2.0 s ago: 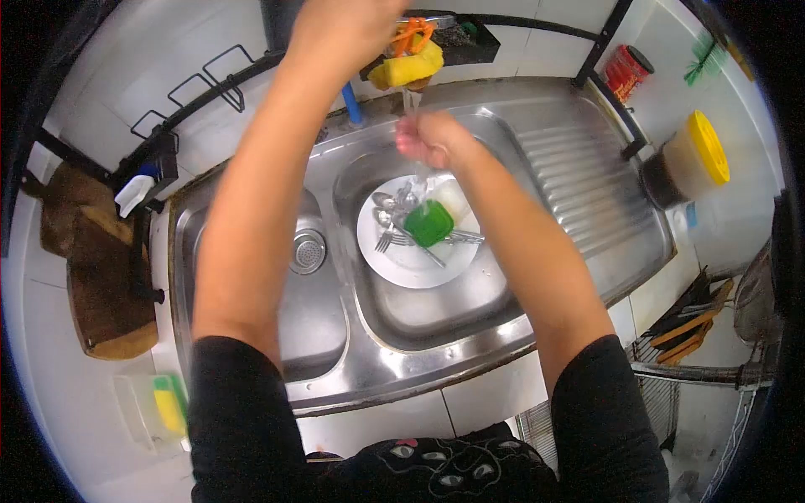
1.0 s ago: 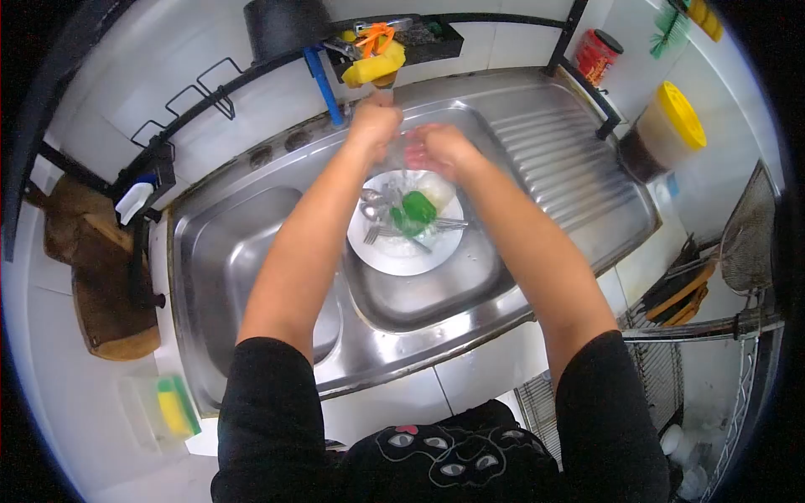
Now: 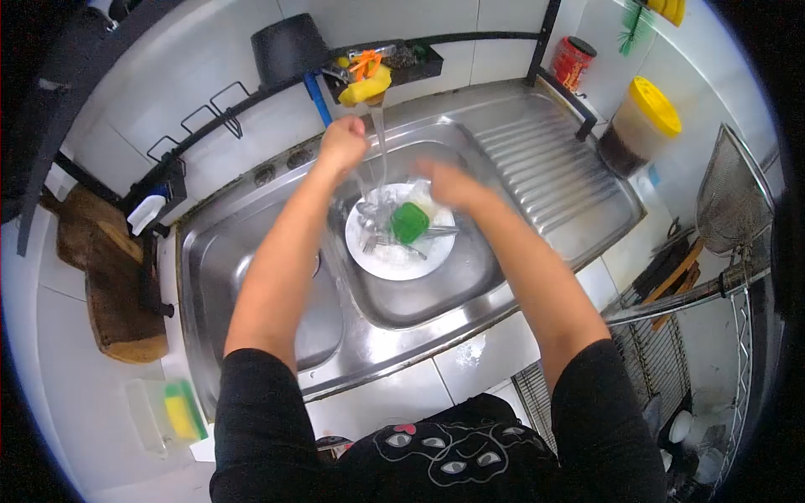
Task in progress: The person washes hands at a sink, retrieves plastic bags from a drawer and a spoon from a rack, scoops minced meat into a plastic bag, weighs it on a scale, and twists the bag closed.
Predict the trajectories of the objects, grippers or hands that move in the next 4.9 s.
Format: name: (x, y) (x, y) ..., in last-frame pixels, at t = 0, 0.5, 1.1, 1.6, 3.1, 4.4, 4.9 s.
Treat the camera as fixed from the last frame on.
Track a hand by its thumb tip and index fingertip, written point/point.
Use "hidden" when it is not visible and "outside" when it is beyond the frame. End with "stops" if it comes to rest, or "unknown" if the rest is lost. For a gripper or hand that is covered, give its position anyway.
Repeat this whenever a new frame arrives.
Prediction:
orange faucet handle: (365, 63) (386, 57) (350, 54) hidden hidden hidden hidden
gray cloth mitt: hidden hidden (644, 447) (644, 447) outside (648, 437) (648, 437)
left hand: (364, 138)/(363, 134) (419, 50)/(389, 59) (357, 53)/(358, 30) (345, 40)/(343, 12) outside outside unknown
right hand: (421, 181)/(415, 178) (478, 232)/(455, 218) (549, 251)/(549, 239) (631, 389)/(636, 376) outside unknown

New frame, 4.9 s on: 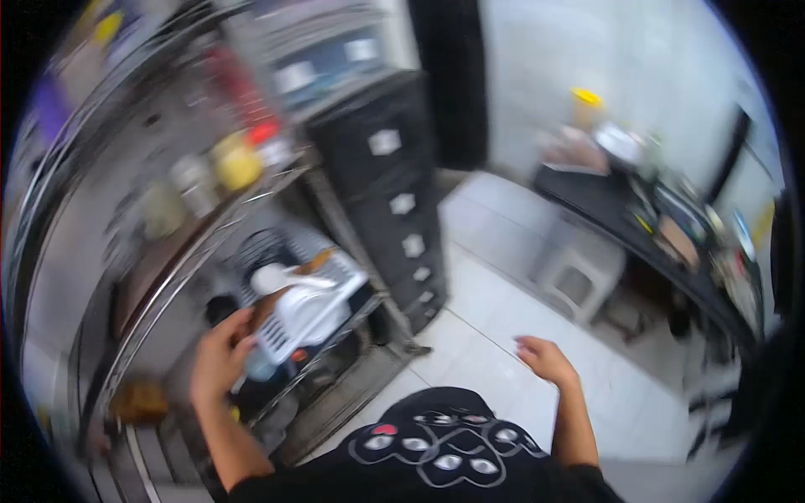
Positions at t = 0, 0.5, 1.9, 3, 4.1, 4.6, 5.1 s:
clear plastic drawer with two labels: (324, 65) (324, 65) (377, 59) (336, 54) stops
blue pack of plastic bags: hidden hidden hidden hidden outside (562, 159) (596, 255)
left hand: (250, 344)/(247, 315) (343, 313)/(345, 284) (422, 71)/(415, 65) (386, 44)/(370, 44) outside (576, 124)/(579, 121) (615, 220)/(616, 219)
right hand: (520, 353)/(519, 339) (566, 371)/(566, 359) (614, 222)/(610, 220) (577, 217)/(572, 212) (593, 207)/(588, 203) (591, 148)/(588, 143) (599, 260)/(598, 264)

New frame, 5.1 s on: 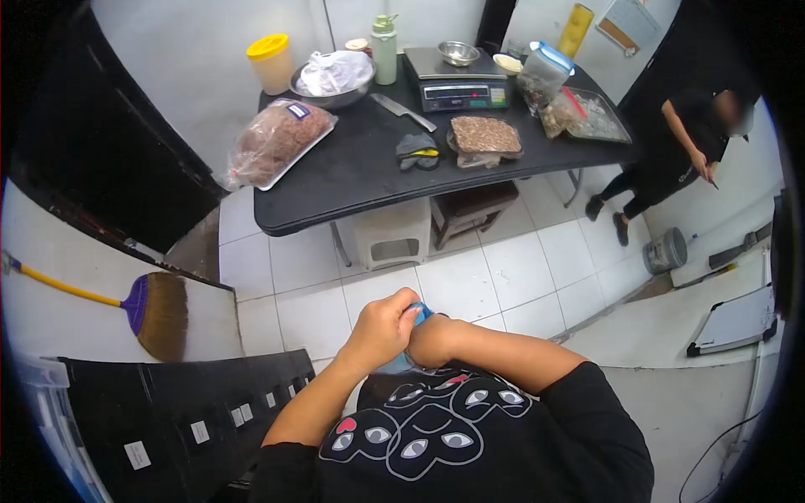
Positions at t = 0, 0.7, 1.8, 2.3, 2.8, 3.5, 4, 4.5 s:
blue pack of plastic bags: (413, 329) (480, 249) (436, 141) (383, 141) (376, 150) stops
small clear plastic bag: hidden hidden (455, 118) (424, 102) (469, 77) (504, 95) (502, 94) (506, 99)
left hand: (413, 310)/(413, 306) (504, 240)/(494, 235) (454, 121)/(448, 102) (394, 111)/(390, 96) (463, 102)/(435, 74) (482, 89)/(480, 89) (475, 95)/(470, 96) (457, 87)/(479, 98)
right hand: (425, 356)/(426, 355) (526, 243)/(522, 237) (455, 119)/(448, 118) (443, 101)/(443, 103) (492, 73)/(490, 77) (527, 86)/(520, 79) (531, 85)/(524, 78) (541, 90)/(537, 85)

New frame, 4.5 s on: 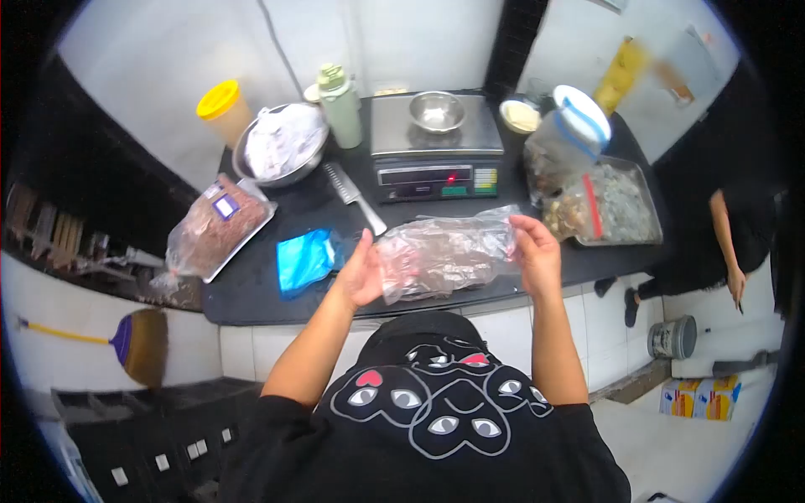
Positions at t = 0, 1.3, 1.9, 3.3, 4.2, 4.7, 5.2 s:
small clear plastic bag: (445, 253) (363, 397) outside outside outside outside (313, 501)
white serving spoon: hidden hidden outside outside outside outside (411, 499)
left hand: (367, 232)/(406, 242) (332, 416)/(328, 393) outside outside outside outside (298, 493)/(298, 489)
right hand: (516, 232)/(512, 220) (388, 379)/(384, 378) (308, 502)/(302, 496) outside outside outside outside

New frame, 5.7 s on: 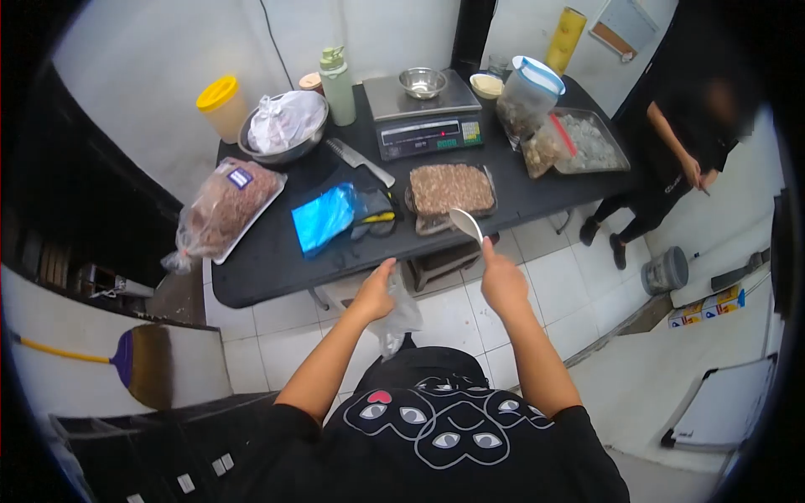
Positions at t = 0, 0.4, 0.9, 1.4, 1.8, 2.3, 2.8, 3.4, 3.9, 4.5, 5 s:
small clear plastic bag: (396, 314) (431, 249) (434, 241) (428, 236) (427, 226) (427, 228) (426, 224) (427, 219) (429, 219) (460, 208) (435, 165)
white serving spoon: (468, 225) (443, 180) (441, 181) (453, 174) (452, 183) (450, 193) (453, 178) (450, 183) (448, 187) (467, 185) (475, 157)
scoop of minced meat: hidden hidden hidden hidden hidden hidden hidden hidden (450, 212) (457, 208) (471, 182)
left hand: (386, 296)/(392, 261) (419, 230)/(410, 205) (422, 224)/(413, 200) (408, 232)/(409, 199) (413, 221)/(411, 198) (413, 222)/(416, 196) (410, 216)/(404, 191) (410, 210)/(411, 184) (407, 212)/(412, 179) (451, 193)/(459, 167) (420, 161)/(432, 147)
right hand: (491, 269)/(490, 241) (455, 218)/(459, 195) (456, 207)/(454, 198) (467, 170)/(465, 169) (442, 179)/(443, 180) (466, 200)/(464, 197) (471, 183)/(471, 185) (433, 162)/(434, 163) (467, 194)/(465, 189) (485, 199)/(482, 194) (504, 173)/(500, 172)

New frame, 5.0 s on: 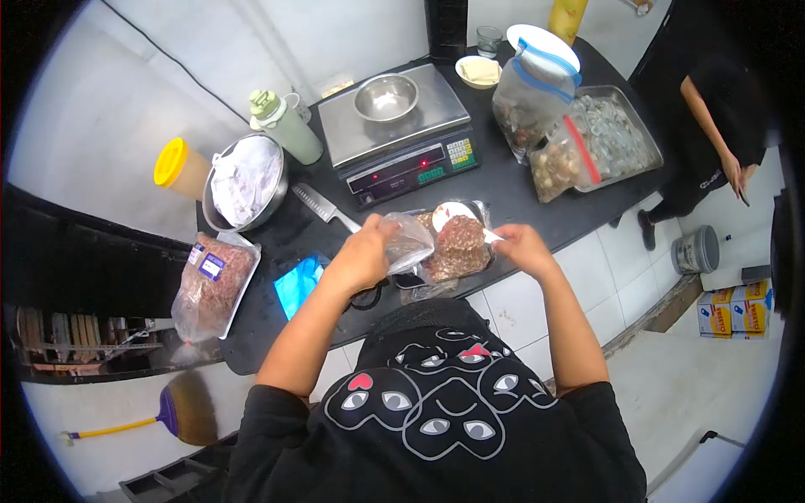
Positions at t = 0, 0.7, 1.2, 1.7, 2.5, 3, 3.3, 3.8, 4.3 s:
small clear plastic bag: (405, 243) (422, 244) (434, 244) (447, 241) (388, 80) (388, 100) stops
white serving spoon: (458, 221) (445, 228) (444, 215) (445, 216) (529, 191) (506, 199) (461, 228) (421, 249) (418, 260)
scoop of minced meat: (460, 236) (438, 240) (440, 231) (448, 252) (409, 158) (387, 112) stops
left hand: (379, 257)/(394, 232) (427, 262)/(418, 207) (437, 252)/(420, 205) (430, 240)/(427, 192) (390, 75)/(361, 54) (384, 123)/(378, 105) (345, 196)/(345, 185) (389, 267)/(390, 258) (385, 270)/(388, 254)
right hand: (496, 244)/(493, 239) (476, 252)/(474, 254) (462, 257)/(463, 250) (483, 248)/(485, 235) (559, 243)/(553, 230) (536, 249)/(532, 234) (502, 265)/(498, 247) (443, 276)/(446, 265) (444, 284)/(443, 269)

